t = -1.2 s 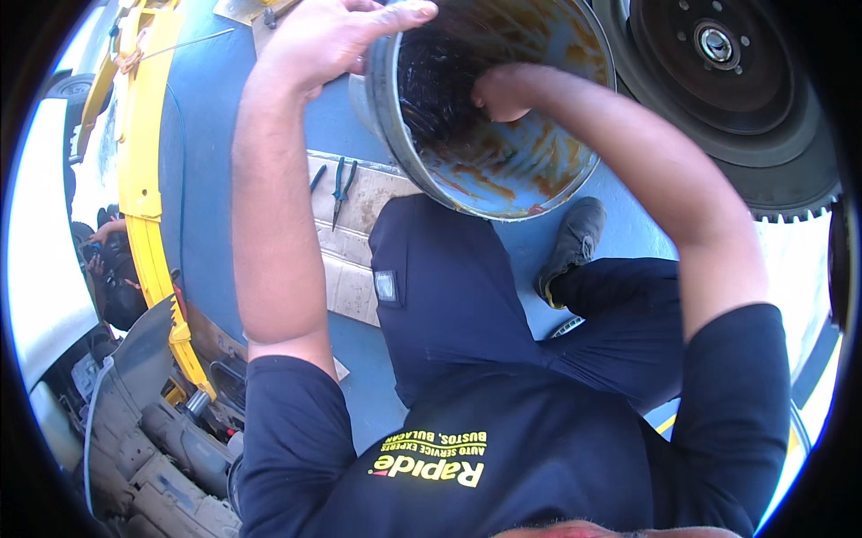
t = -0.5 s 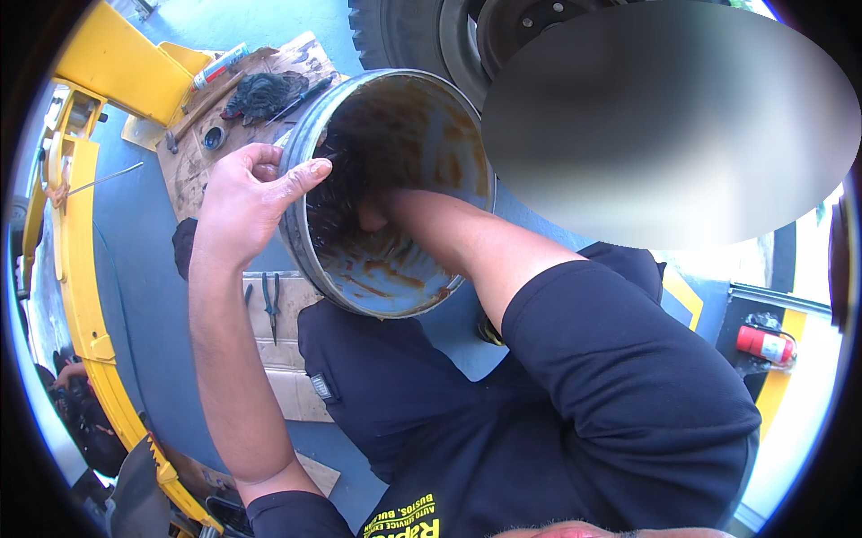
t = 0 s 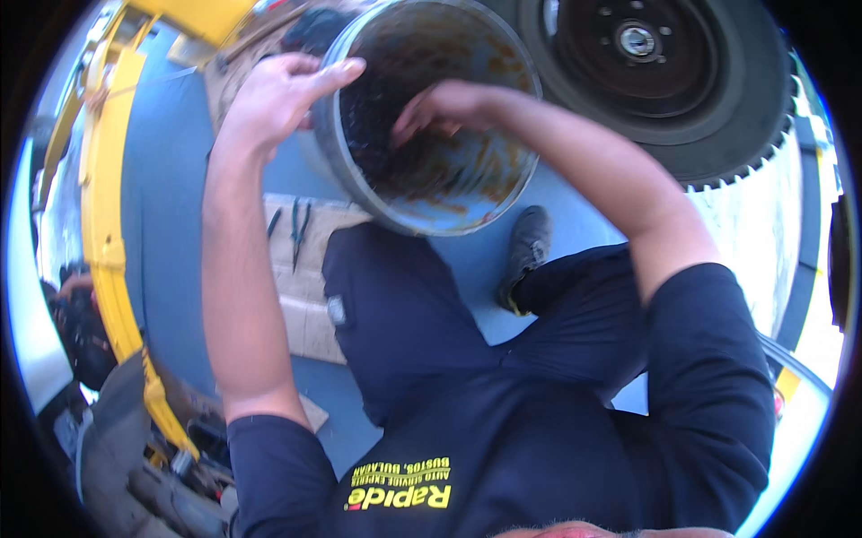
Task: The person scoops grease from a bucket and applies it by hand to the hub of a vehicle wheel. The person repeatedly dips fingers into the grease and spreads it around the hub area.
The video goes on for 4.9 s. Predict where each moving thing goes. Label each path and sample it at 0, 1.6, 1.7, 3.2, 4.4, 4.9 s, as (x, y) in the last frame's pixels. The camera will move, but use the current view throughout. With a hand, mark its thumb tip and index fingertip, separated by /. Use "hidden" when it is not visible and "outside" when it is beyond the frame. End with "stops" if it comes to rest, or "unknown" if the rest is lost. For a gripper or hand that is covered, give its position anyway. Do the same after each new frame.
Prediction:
light blue grease bucket: (424, 116) (420, 154) (420, 155) (365, 100) stops
left hand: (359, 66)/(332, 76) (393, 88)/(357, 110) (393, 90)/(358, 113) (239, 79)/(252, 86) (237, 90)/(252, 93) (238, 83)/(252, 89)
right hand: (422, 130)/(398, 135) (436, 173)/(422, 171) (436, 176)/(422, 175) (654, 66)/(641, 44) (657, 60)/(652, 56) (658, 62)/(642, 47)

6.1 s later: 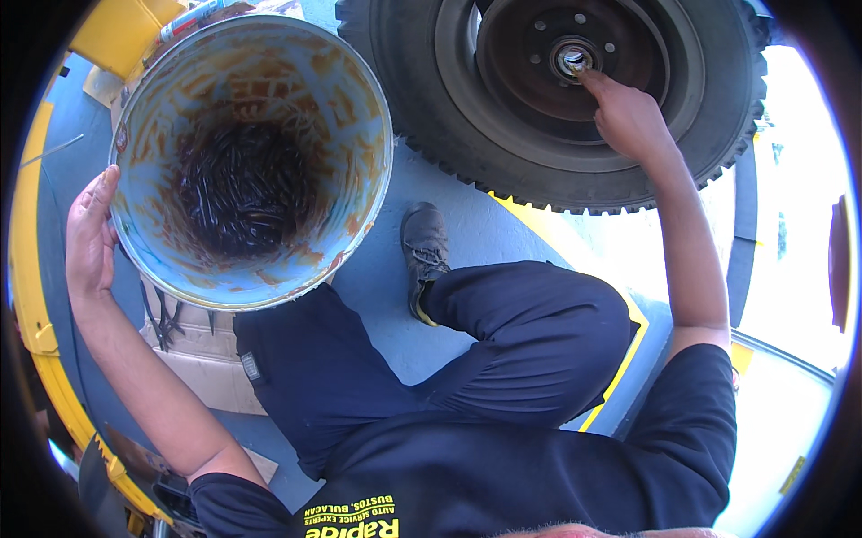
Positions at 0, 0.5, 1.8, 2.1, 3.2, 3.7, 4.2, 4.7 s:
light blue grease bucket: (252, 163) (252, 161) (287, 228) (299, 256) (298, 179) (301, 182) (295, 187) (297, 188)
left hand: (110, 168)/(129, 164) (111, 168)/(130, 165) (222, 195)/(207, 179) (268, 237)/(233, 199) (189, 170)/(184, 162) stops
right hand: (611, 103)/(586, 72) (573, 91)/(564, 71) (331, 187)/(322, 186) (345, 212)/(333, 212) (606, 120)/(584, 85) (580, 79)/(580, 75) (584, 75)/(590, 77) (600, 89)/(601, 85)

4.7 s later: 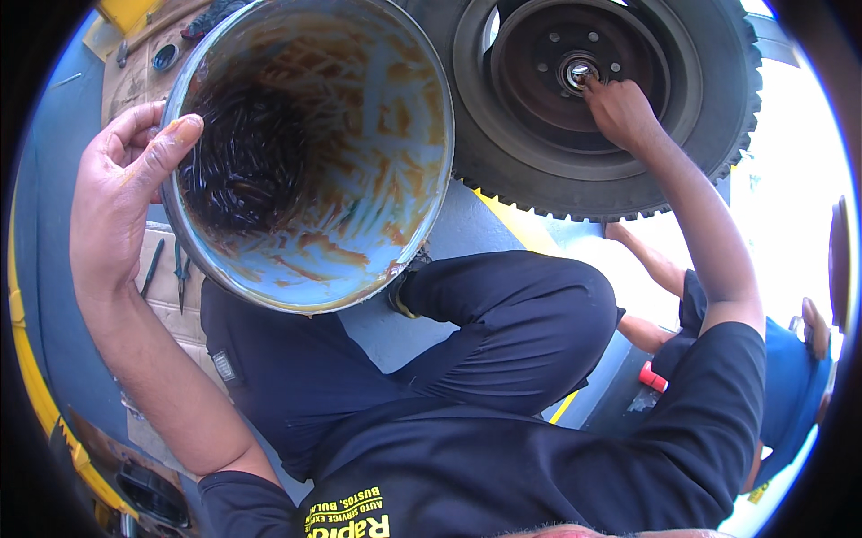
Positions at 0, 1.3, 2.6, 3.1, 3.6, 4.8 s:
light blue grease bucket: (307, 153) (294, 157) (298, 153) (266, 139) (238, 126) (236, 138)
left hand: (192, 118)/(181, 111) (177, 120)/(167, 116) (174, 118)/(168, 115) (138, 102)/(156, 98) (114, 109)/(131, 100) (111, 107)/(124, 83)
right hand: (597, 100)/(597, 97) (616, 138)/(591, 111) (597, 153)/(589, 98) (494, 198)/(410, 116) (422, 192)/(325, 126) (440, 156)/(430, 138)

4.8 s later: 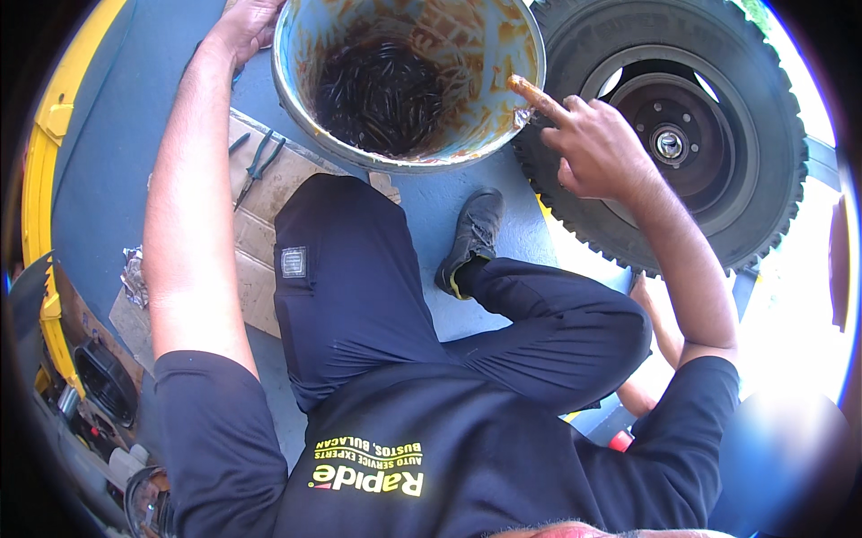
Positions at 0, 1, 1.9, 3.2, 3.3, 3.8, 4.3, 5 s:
light blue grease bucket: (407, 70) (408, 75) (409, 76) (400, 61) (398, 62) (391, 65) stops
right hand: (574, 161)/(569, 145) (570, 145)/(511, 74) (548, 151)/(498, 73) (619, 209)/(561, 178) (636, 205)/(602, 170) (668, 173)/(669, 149) (663, 163)/(663, 159) (675, 172)/(666, 145)

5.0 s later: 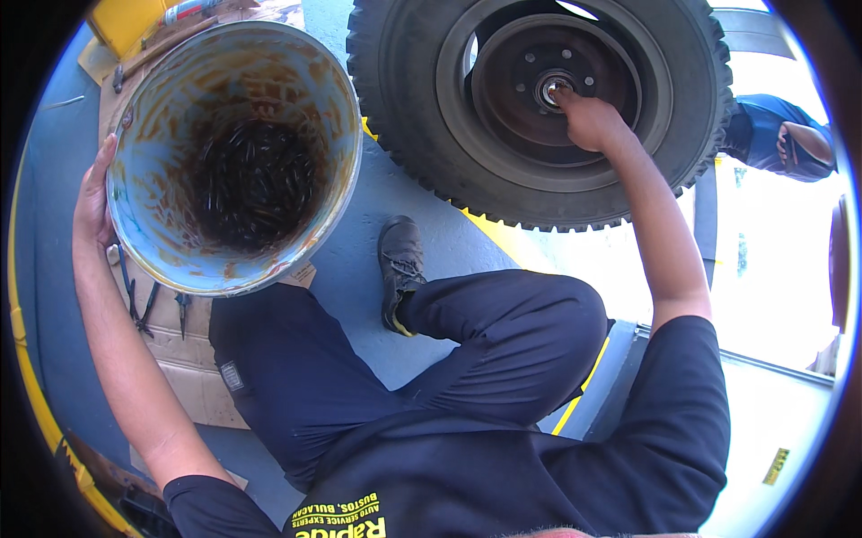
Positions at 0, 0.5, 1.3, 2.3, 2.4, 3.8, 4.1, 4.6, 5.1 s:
light blue grease bucket: (234, 159) (235, 161) (234, 161) (219, 170) (212, 170) (341, 227) (345, 232) (335, 233) (257, 163)
left hand: (110, 139)/(135, 139) (109, 140)/(136, 140) (109, 141)/(134, 139) (106, 148)/(128, 147) (102, 152)/(123, 150) (307, 180)/(259, 145) (312, 196)/(264, 147) (301, 176)/(258, 143) (164, 74)/(162, 77)
right hand: (577, 117)/(557, 91) (570, 113)/(557, 96) (570, 116)/(559, 100) (582, 211)/(560, 182) (576, 216)/(556, 186) (266, 217)/(258, 212) (253, 232)/(247, 224) (249, 235)/(229, 240) (415, 179)/(344, 186)

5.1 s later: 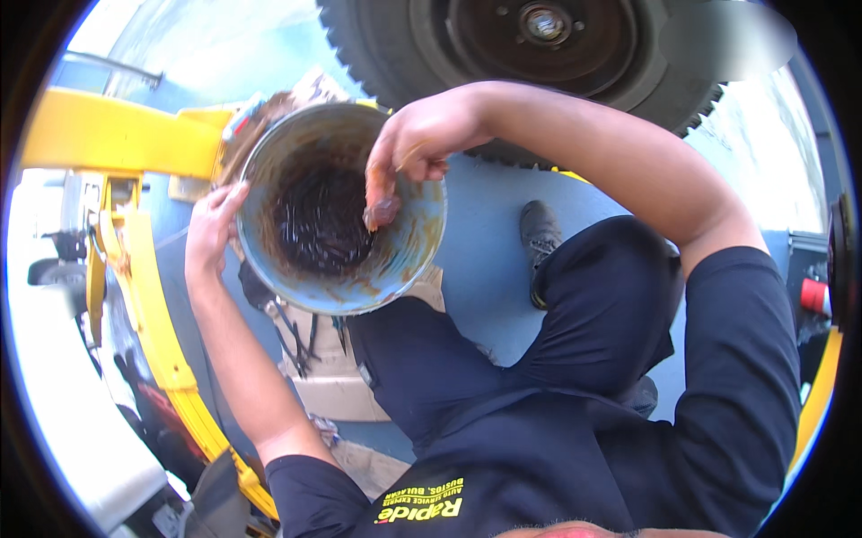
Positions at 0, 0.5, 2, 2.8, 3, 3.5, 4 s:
light blue grease bucket: (341, 208) (322, 201) (306, 211) stops
left hand: (242, 189)/(245, 187) (220, 189)/(232, 188) (207, 203)/(220, 201) stops
right hand: (424, 180)/(381, 206) (562, 81)/(555, 47) (527, 12)/(532, 15) (546, 32)/(547, 20) (550, 36)/(550, 19) (533, 26)/(533, 17) (519, 29)/(533, 17)

